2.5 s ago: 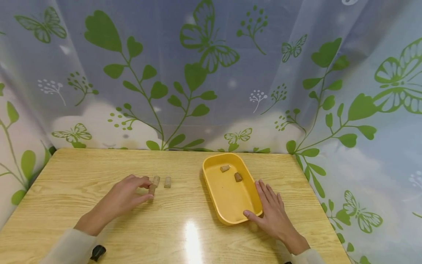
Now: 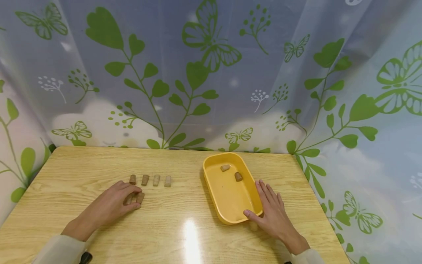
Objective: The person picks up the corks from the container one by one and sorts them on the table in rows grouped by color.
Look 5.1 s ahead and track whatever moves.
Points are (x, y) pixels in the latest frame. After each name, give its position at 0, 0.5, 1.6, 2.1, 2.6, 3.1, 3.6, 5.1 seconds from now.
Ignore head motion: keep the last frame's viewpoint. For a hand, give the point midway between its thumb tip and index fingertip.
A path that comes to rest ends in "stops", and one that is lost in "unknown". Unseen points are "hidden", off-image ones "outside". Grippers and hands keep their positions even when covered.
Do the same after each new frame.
left hand: (146, 196) (146, 194) (170, 181) (191, 178) (211, 173) (221, 169) (224, 168) (225, 173)

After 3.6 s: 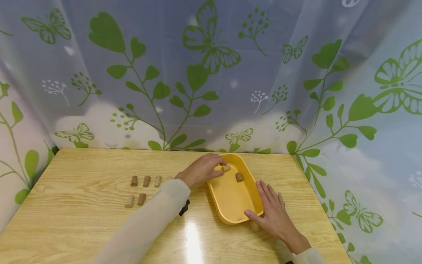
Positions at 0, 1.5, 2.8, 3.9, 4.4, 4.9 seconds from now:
light tan cork: (227, 169) hidden hidden (239, 189) (217, 190) (194, 188)
left hand: (224, 168) (226, 173) (230, 181) (239, 186) (218, 188) (196, 185)

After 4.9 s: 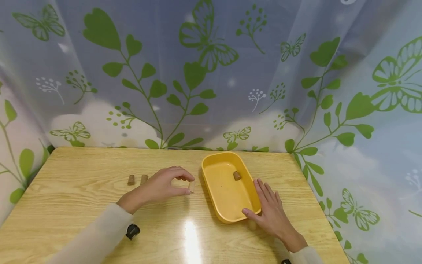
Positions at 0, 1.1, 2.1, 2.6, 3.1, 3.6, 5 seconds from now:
light tan cork: (191, 187) (151, 194) stops
left hand: (194, 184) (157, 191) (158, 193) (157, 193) (157, 192) (161, 186) (218, 174)

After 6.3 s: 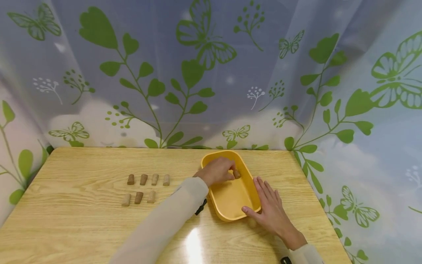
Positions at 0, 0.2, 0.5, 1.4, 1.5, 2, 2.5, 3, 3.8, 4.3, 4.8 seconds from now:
dark brown cork: (237, 174) (237, 174) (237, 174) hidden hidden hidden (239, 173) (235, 173) (220, 177) (204, 178) (187, 179)
left hand: (234, 173) (234, 172) (235, 174) (235, 172) (235, 172) (236, 172) (239, 173) (235, 173) (220, 176) (205, 177) (189, 177)

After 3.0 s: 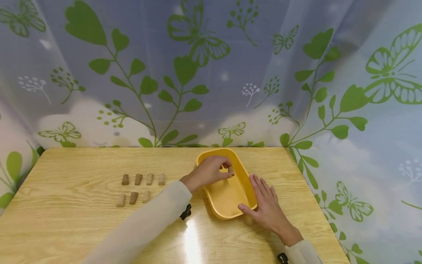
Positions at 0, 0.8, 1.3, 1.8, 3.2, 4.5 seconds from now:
dark brown cork: (231, 171) (216, 176) (199, 177) (183, 179) (159, 194) (160, 196)
left hand: (231, 171) (216, 175) (201, 175) (185, 176) (163, 190) (163, 192)

